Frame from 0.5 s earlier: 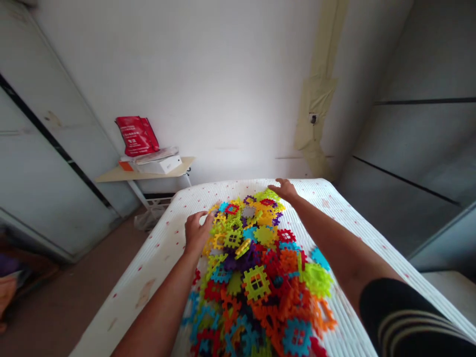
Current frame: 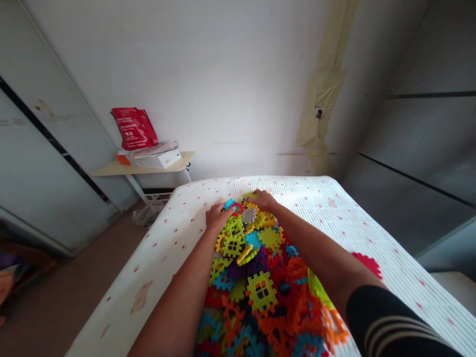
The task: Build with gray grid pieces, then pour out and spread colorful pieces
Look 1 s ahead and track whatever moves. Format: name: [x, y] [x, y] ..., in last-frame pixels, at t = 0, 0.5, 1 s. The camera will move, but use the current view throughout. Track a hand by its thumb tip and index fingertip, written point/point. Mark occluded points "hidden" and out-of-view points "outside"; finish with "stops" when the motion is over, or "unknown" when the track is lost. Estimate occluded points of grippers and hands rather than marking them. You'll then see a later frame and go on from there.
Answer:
pile of colorful plastic building pieces: [260, 278] [263, 290] [267, 297]
right hand: [244, 200]/[251, 195] [226, 200]/[230, 206] [259, 228]/[254, 219]

